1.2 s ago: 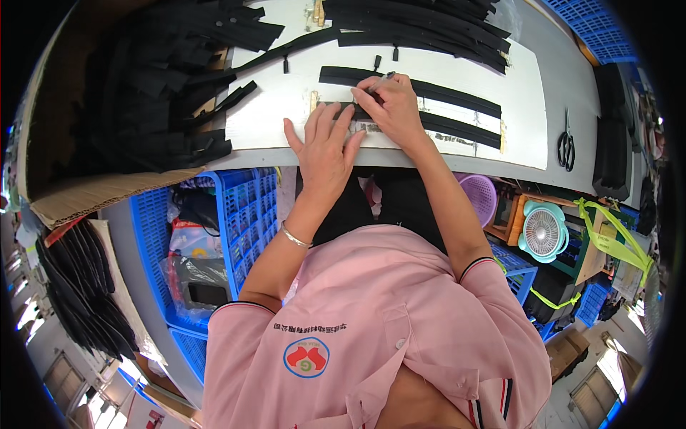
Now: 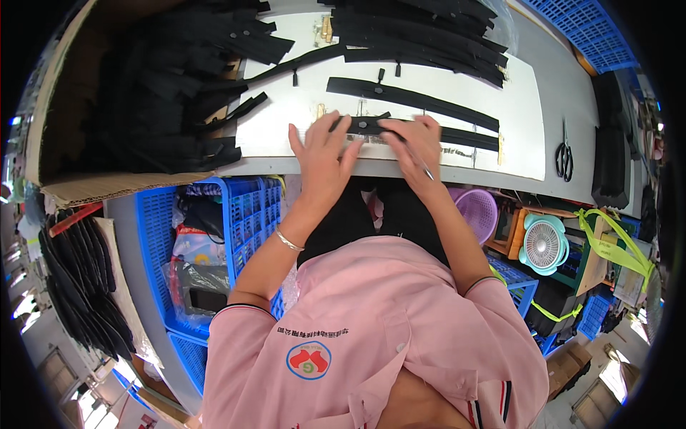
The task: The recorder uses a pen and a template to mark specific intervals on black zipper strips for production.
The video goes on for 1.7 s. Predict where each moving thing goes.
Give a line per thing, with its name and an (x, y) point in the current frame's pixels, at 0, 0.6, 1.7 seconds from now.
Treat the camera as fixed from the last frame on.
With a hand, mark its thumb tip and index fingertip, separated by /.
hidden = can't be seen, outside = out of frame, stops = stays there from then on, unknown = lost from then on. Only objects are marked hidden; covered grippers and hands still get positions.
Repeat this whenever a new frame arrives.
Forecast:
black zipper strip: (413, 130) (424, 69) (429, 72)
black zipper strip: (293, 63) hidden (422, 131)
silver marking pen: (424, 168) hidden (485, 184)
left hand: (353, 142)/(345, 118) (323, 77)/(322, 66) (364, 159)/(345, 122)
right hand: (382, 140)/(383, 131) (433, 75)/(436, 60) (479, 162)/(488, 149)

